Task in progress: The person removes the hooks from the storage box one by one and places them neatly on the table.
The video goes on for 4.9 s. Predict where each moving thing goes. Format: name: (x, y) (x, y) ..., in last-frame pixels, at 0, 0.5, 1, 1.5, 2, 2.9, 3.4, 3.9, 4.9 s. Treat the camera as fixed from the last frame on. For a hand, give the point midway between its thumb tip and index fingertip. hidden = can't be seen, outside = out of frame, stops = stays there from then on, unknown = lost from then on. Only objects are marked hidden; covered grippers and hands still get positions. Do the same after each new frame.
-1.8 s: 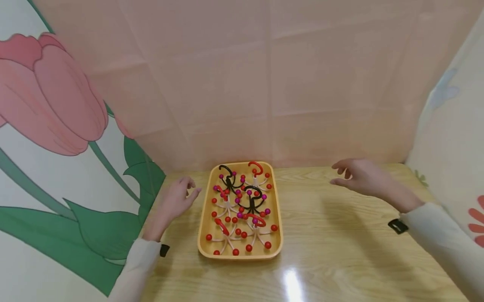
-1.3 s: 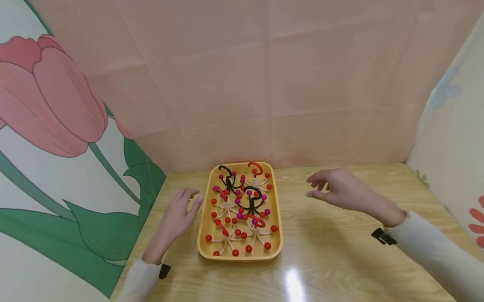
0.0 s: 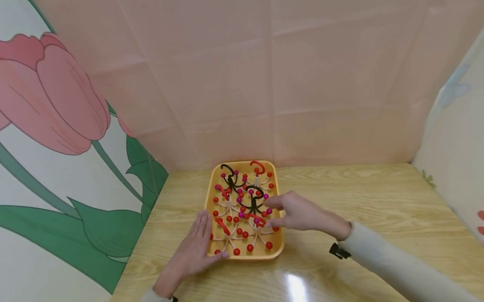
beige claw hanger with red hook and beads: (257, 231) (256, 231) (257, 230) (256, 231) (256, 232) (259, 223) (270, 211) (284, 198) (300, 181)
right hand: (273, 216) (268, 226) (269, 227) (266, 225) (266, 223) (272, 212) (284, 195) (301, 181) (317, 166)

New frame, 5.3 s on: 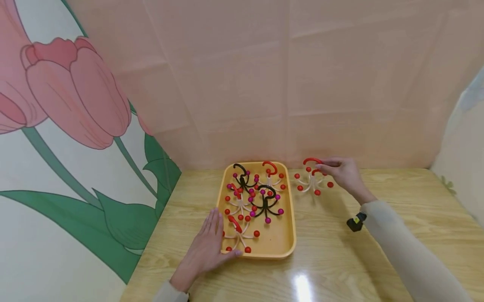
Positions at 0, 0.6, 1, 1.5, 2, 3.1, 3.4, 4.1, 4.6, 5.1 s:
right hand: (327, 165) (330, 163) (331, 164) (332, 165) (333, 159) (280, 198) (265, 206) (245, 217) (242, 223) (245, 226)

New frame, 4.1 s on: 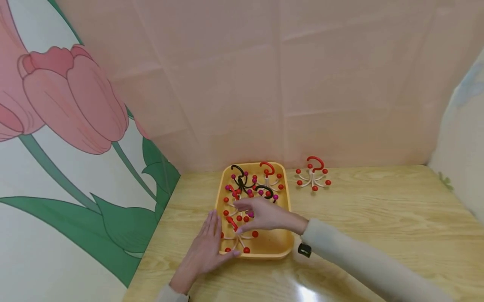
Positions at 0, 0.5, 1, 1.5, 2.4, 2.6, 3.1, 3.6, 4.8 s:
beige claw hanger with red hook and beads: (238, 235) (238, 235) (238, 234) (238, 235) (237, 233) (239, 232) (242, 221) (258, 202) (342, 174)
right hand: (242, 218) (239, 224) (242, 227) (242, 225) (241, 222) (242, 220) (249, 208) (271, 186) (360, 158)

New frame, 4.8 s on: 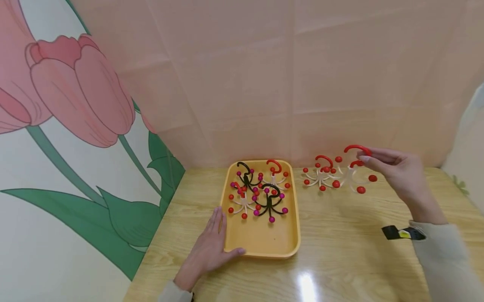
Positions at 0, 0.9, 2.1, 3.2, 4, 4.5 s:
right hand: (372, 157) (380, 159) (376, 161) (375, 149) (320, 163) (295, 181)

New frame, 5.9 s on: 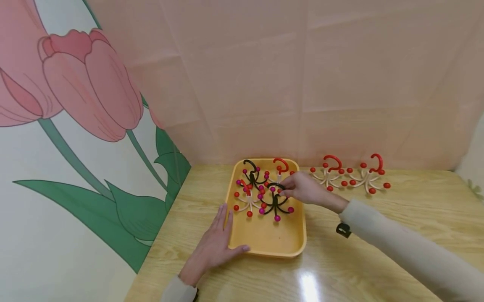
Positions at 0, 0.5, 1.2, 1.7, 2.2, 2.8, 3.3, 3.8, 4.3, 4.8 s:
black claw hanger with magenta beads: (275, 200) (276, 200) (277, 195) (288, 191) (307, 186) (331, 191) (335, 195) stops
right hand: (288, 193) (288, 190) (290, 184) (301, 178) (326, 171) (350, 178) (354, 183) (353, 183) (352, 184) (351, 180)

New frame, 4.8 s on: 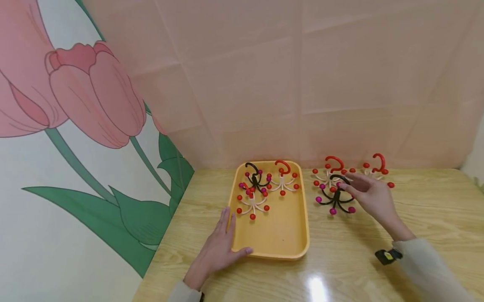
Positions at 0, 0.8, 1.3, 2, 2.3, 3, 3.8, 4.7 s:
right hand: (353, 180) (313, 166) (278, 176) (256, 188) (257, 190) (253, 191) (257, 188) (259, 184)

